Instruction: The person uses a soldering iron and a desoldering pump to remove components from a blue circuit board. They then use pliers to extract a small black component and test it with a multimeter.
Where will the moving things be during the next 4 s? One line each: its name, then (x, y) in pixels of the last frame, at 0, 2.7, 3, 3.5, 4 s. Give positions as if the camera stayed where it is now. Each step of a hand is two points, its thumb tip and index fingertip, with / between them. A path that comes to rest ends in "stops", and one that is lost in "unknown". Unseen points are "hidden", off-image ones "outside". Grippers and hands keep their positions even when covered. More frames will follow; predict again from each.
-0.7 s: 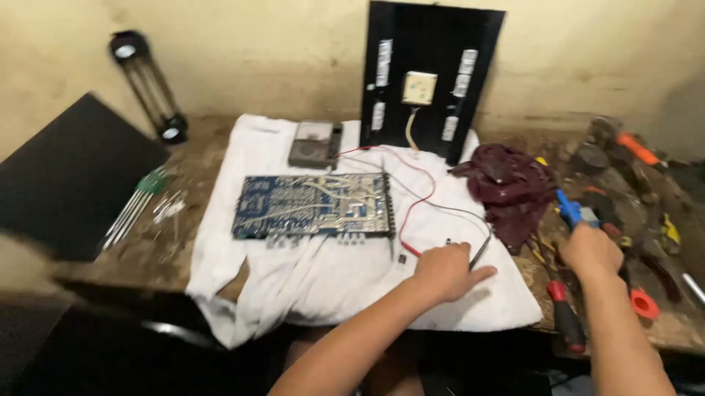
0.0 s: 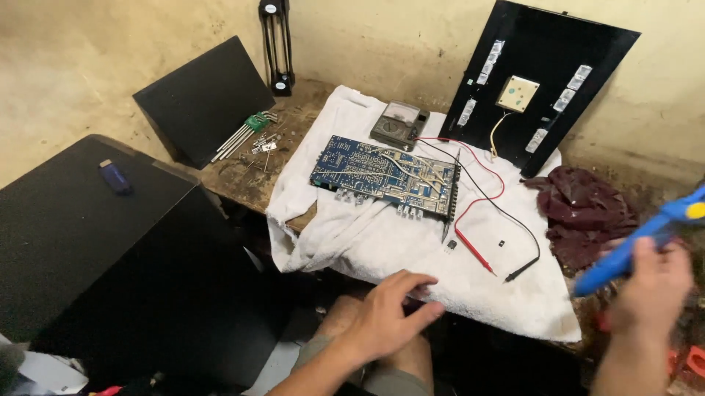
blue desoldering pump: (652, 233) (337, 102) stops
orange-handled soldering iron: hidden (466, 223) (442, 222) (438, 222) (432, 221)
left hand: (438, 310)/(433, 284) (321, 100)/(346, 98) stops
right hand: (636, 245)/(641, 258) (461, 242)/(473, 241) (467, 236)/(461, 224) (460, 241)/(452, 226) (446, 252)/(445, 223)

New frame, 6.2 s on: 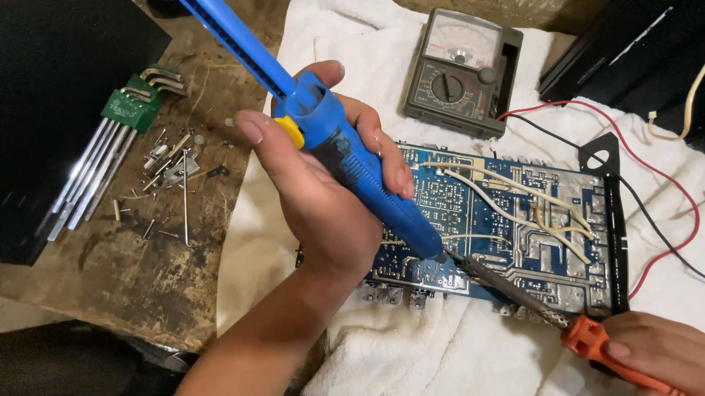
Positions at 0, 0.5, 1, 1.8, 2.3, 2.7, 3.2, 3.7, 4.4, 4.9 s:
blue desoldering pump: (317, 119) (320, 120) (324, 120) (339, 124) (342, 126) (344, 124) (348, 126) (359, 128) (374, 134) (200, 113)
orange-handled soldering iron: (580, 334) (581, 335) (580, 337) (570, 337) (574, 339) (571, 339) (571, 342) (567, 341) (570, 345) outside
left hand: (240, 127)/(345, 75) (249, 124)/(350, 78) (252, 124)/(354, 76) (281, 126)/(361, 85) (286, 129)/(363, 87) (289, 129)/(366, 87) (304, 123)/(367, 90) (327, 127)/(376, 98) (351, 140)/(386, 118) (99, 133)/(223, 69)
right hand: (629, 385)/(599, 337) outside/(600, 338) (612, 388)/(601, 339) (608, 393)/(594, 344) (610, 395)/(600, 347) outside/(596, 349) (601, 395)/(595, 353) (592, 391)/(585, 352) (597, 395)/(592, 355) outside

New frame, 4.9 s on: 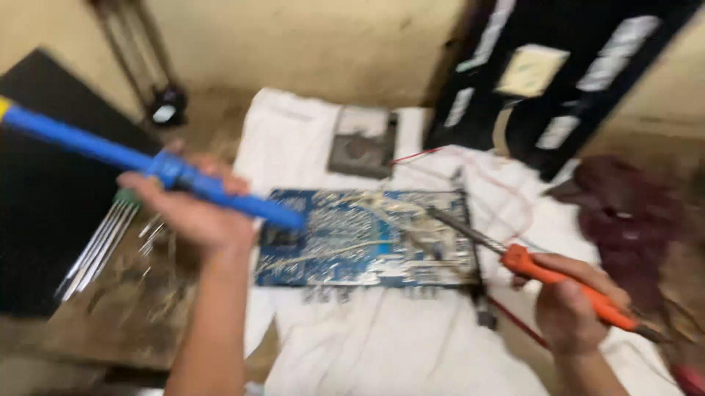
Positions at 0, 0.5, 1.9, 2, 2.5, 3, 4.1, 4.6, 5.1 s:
blue desoldering pump: (171, 172) outside outside outside (199, 194) (260, 159) stops
orange-handled soldering iron: (521, 261) outside outside outside (492, 238) (469, 270) (511, 313) (515, 313) (509, 311)
left hand: (130, 181)/(181, 153) outside outside outside (143, 201)/(201, 166) (231, 163)/(272, 143) stops
right hand: (566, 292)/(545, 260) outside outside outside (526, 260)/(512, 235) (494, 275)/(482, 261) (522, 303)/(510, 277) (526, 299)/(515, 276) (521, 301)/(509, 277)

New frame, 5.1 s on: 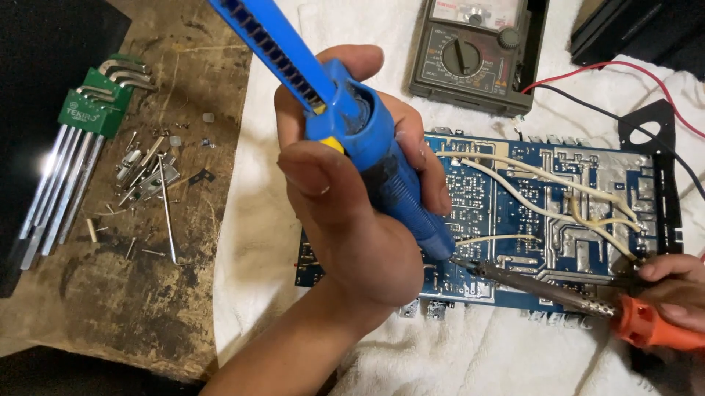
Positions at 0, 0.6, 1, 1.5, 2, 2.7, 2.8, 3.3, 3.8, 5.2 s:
blue desoldering pump: (357, 126) (361, 130) (368, 133) (377, 138) (391, 132) hidden outside outside outside outside
orange-handled soldering iron: (631, 319) (644, 317) (635, 315) (633, 320) (633, 322) outside outside outside outside outside
left hand: (301, 151)/(372, 69) (304, 157)/(376, 77) (309, 159)/(382, 79) (324, 168)/(393, 84) (374, 148)/(399, 106) unknown
right hand: (656, 311)/(642, 274) (671, 307)/(648, 275) (666, 305)/(647, 276) (662, 308)/(648, 279) (664, 311)/(646, 284) outside outside unknown

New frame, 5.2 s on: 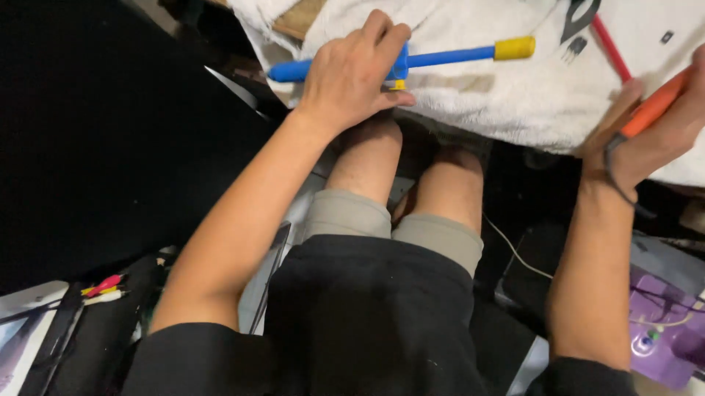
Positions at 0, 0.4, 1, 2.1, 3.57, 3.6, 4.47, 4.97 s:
blue desoldering pump: (399, 61) (393, 36) (384, 15) outside outside outside (360, 47) outside
orange-handled soldering iron: (668, 97) (668, 79) (673, 76) (685, 75) outside outside (682, 109) outside
left hand: (413, 93)/(398, 36) (371, 48)/(392, 21) (402, 20)/(381, 15) (402, 21)/(390, 7) (404, 19)/outside (405, 18)/outside (373, 74)/(364, 58) outside
right hand: (650, 75)/(692, 65) (689, 56)/(673, 46) (665, 35)/(664, 49) (666, 40)/(662, 55) (685, 30)/outside (685, 30)/outside (691, 142)/(698, 124) outside

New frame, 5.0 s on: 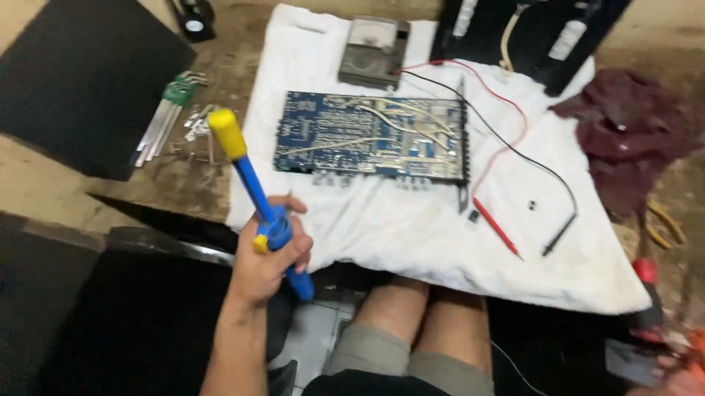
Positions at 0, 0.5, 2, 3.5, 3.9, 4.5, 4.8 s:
blue desoldering pump: (273, 228) (254, 31) (280, 48) (232, 23) (388, 298) (357, 128) (281, 11)
orange-handled soldering iron: (692, 358) (432, 197) (404, 234) hidden (498, 272) (532, 221) (406, 247)
left hand: (303, 241)/(304, 212) (225, 22)/(268, 11) (265, 45)/(292, 37) (212, 28)/(262, 20) (371, 297)/(385, 282) (335, 146)/(367, 140) (254, 11)/outside
right hand: (678, 362)/(690, 342) (448, 213)/(453, 197) (405, 263)/(410, 232) unknown

